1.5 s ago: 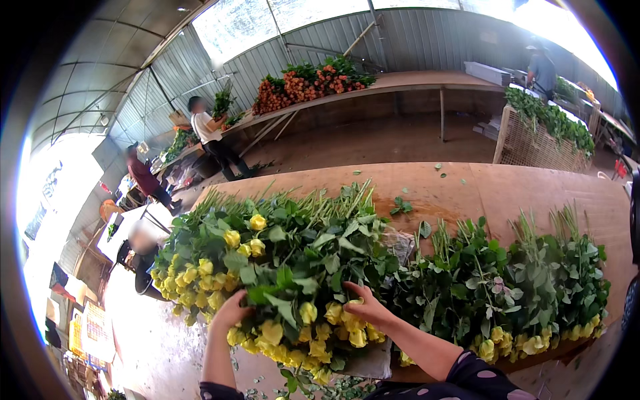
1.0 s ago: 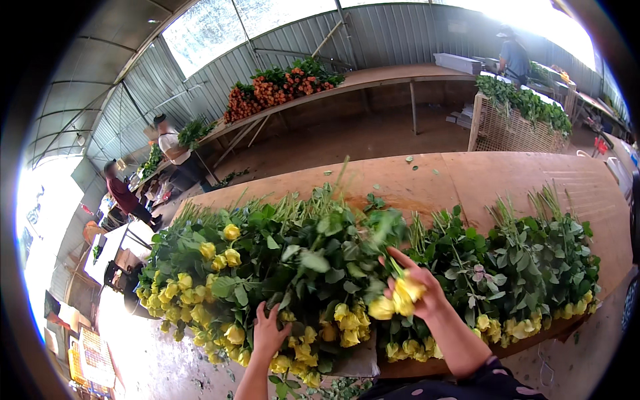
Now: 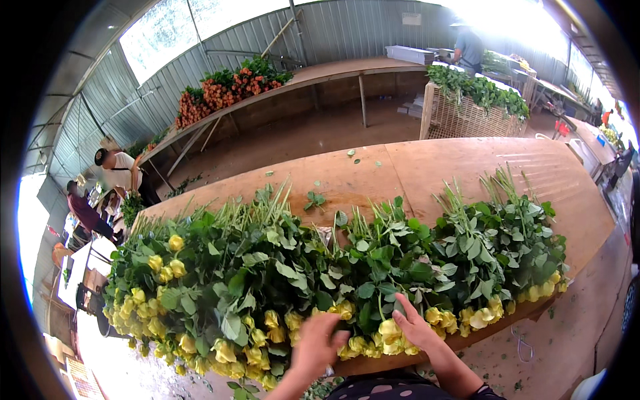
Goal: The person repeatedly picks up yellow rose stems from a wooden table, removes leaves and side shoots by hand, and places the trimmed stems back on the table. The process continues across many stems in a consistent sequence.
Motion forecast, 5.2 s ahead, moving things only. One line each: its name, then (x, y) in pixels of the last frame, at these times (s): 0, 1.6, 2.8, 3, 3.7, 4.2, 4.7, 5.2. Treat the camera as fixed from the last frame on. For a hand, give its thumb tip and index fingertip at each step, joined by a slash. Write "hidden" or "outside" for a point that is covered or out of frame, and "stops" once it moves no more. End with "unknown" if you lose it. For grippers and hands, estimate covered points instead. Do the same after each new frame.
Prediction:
small bunch of yellow roses: hidden (288, 293) (315, 303) (293, 306) (294, 323) (291, 320) (301, 319) (286, 314)
small bunch of yellow roses: hidden (327, 281) (349, 297) (367, 286) (363, 295) (381, 289) stops
left hand: (342, 336)/(334, 315) (291, 326)/(280, 317) (309, 347)/(296, 336) (287, 342)/(277, 334) (299, 352)/(294, 345) (290, 352)/(280, 342) (299, 355)/(293, 346) (281, 353)/(274, 342)
right hand: (393, 316)/(400, 296) (335, 300)/(333, 295) (346, 323)/(356, 304) (372, 310)/(372, 292) (385, 302)/(377, 279) (320, 343)/(328, 315) (329, 319)/(329, 315) (316, 323)/(317, 320)

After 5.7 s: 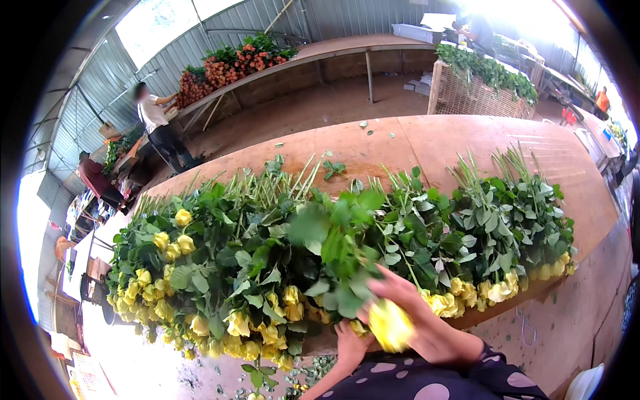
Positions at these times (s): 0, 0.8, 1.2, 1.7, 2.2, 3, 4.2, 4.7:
small bunch of yellow roses: (350, 265) (409, 256) (409, 256) (409, 256) hidden hidden hidden hidden
small bunch of yellow roses: hidden (333, 286) (331, 287) (336, 287) (388, 269) (482, 241) stops
left hand: (366, 334)/(349, 319) (339, 331)/(338, 325) (332, 334)/(316, 317) (335, 326)/(335, 322) (253, 304)/(247, 291) (352, 345)/(340, 328) (383, 321)/(370, 296) (267, 316)/(252, 287)
right hand: (376, 288)/(365, 267) (337, 308)/(335, 310) (343, 316)/(344, 314) (339, 312)/(348, 301) (414, 289)/(394, 287) (485, 282)/(486, 276) (520, 241)/(519, 231) (329, 300)/(328, 296)

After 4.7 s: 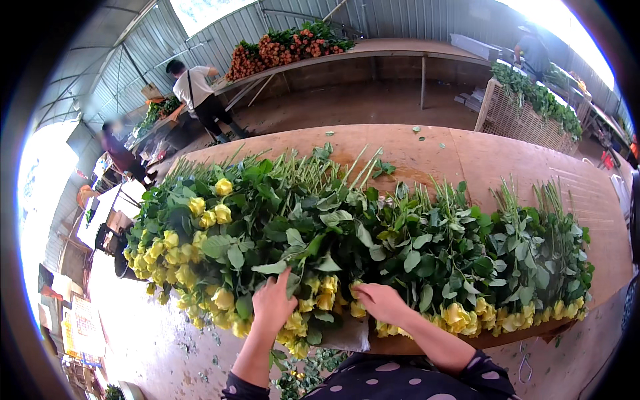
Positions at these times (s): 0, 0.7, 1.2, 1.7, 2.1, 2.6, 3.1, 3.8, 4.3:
yellow rose stem: (315, 250) (343, 242) (443, 250) (559, 236) (530, 264) (530, 259) (530, 259) hidden hidden
yellow rose stem: hidden hidden (329, 253) (370, 256) (380, 267) (393, 263) (373, 271) (499, 273) (566, 265)
left hand: (293, 300)/(285, 269) (333, 299)/(323, 275) (305, 293)/(299, 275) (360, 309)/(346, 289) (370, 322)/(359, 297) (387, 318)/(373, 302) (368, 318)/(348, 301) (341, 310)/(361, 312) (341, 316)/(350, 315)
right hand: (359, 296)/(358, 291) (342, 268)/(335, 272) (459, 290)/(454, 272) (557, 290)/(553, 277) (529, 299)/(527, 296) (408, 304)/(405, 293) (384, 305)/(392, 285) (494, 299)/(479, 280) (559, 300)/(559, 290)

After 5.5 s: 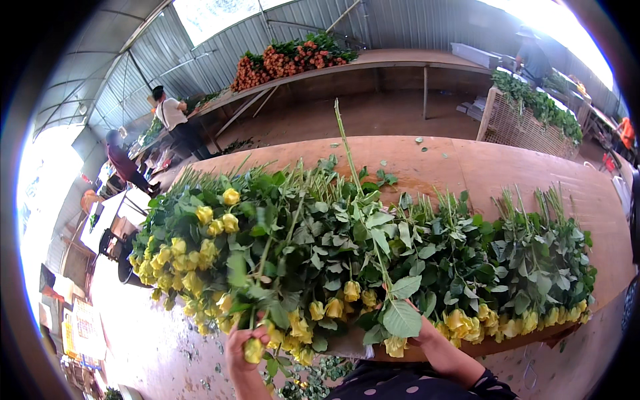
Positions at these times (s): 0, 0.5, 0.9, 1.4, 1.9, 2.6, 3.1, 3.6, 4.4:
long yellow rose stem: (377, 245) (449, 228) (606, 252) (589, 258) stops
yellow rose stem: (264, 272) (308, 267) hidden hidden hidden hidden hidden hidden hidden
small bunch of yellow roses: hidden hidden hidden hidden hidden (363, 281) (396, 260) (533, 255) (522, 261)
small bunch of yellow roses: hidden hidden hidden hidden hidden hidden hidden (348, 260) (308, 273)
left hand: (252, 334)/(256, 311) (288, 322)/(276, 300) (292, 318)/(273, 303) (360, 321)/(336, 312) (349, 358)/(334, 348) (357, 339)/(351, 327) (394, 350)/(391, 332) (365, 297)/(354, 281) (278, 294)/(297, 286)
right hand: (395, 312)/(387, 288) (458, 308)/(448, 288) (591, 308)/(599, 293) (578, 311)/(588, 297) (597, 294)/(604, 282) (369, 319)/(378, 294) (386, 328)/(381, 316) (528, 293)/(533, 281) (488, 276)/(489, 266)

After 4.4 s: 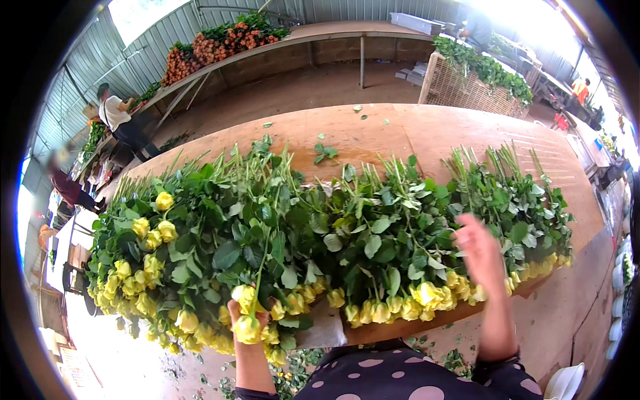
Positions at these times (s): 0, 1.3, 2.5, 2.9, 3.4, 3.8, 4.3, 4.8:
small bunch of yellow roses: (260, 268) (391, 252) (407, 252) (407, 252) hidden hidden hidden hidden
small bunch of yellow roses: hidden hidden (304, 244) (340, 245) (354, 254) (361, 256) (349, 249) hidden
small bunch of yellow roses: hidden hidden hidden hidden hidden hidden (277, 243) (307, 241)
left hand: (233, 297)/(251, 283) (385, 298)/(379, 293) (310, 299)/(302, 287) (338, 306)/(334, 284) (335, 293)/(330, 276) (336, 281)/(336, 268) (282, 298)/(267, 272) (303, 294)/(296, 272)
right hand: (458, 245)/(457, 233) (402, 276)/(397, 271) (308, 285)/(309, 281) (343, 284)/(336, 284) (347, 288)/(348, 280) (361, 282)/(362, 270) (280, 271)/(299, 259) (322, 264)/(311, 260)

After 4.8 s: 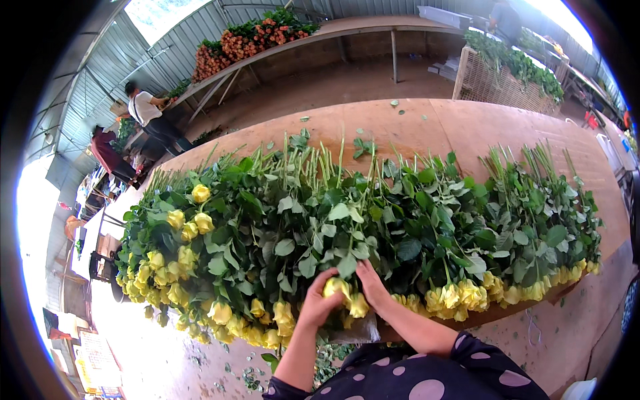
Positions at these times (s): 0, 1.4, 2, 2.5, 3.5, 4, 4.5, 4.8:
small bunch of yellow roses: (343, 238) (340, 247) (377, 251) (379, 251) hidden hidden hidden hidden
yellow rose stem: hidden hidden hidden hidden (378, 249) (380, 239) (417, 223) (408, 245)
yellow rose stem: hidden hidden hidden hidden (299, 247) (308, 247) (310, 232) (376, 242)
left hand: (338, 291)/(332, 269) (327, 292)/(324, 275) (388, 319)/(381, 301) (354, 305)/(346, 296) (315, 291)/(303, 279) (321, 288)/(316, 283) (321, 278)/(313, 266) (386, 288)/(380, 280)
right hand: (358, 261)/(347, 257) (347, 279)/(355, 259) (360, 281)/(352, 266) (379, 278)/(378, 275) (379, 273)/(375, 267) (394, 274)/(388, 269) (420, 275)/(417, 260) (408, 282)/(416, 255)

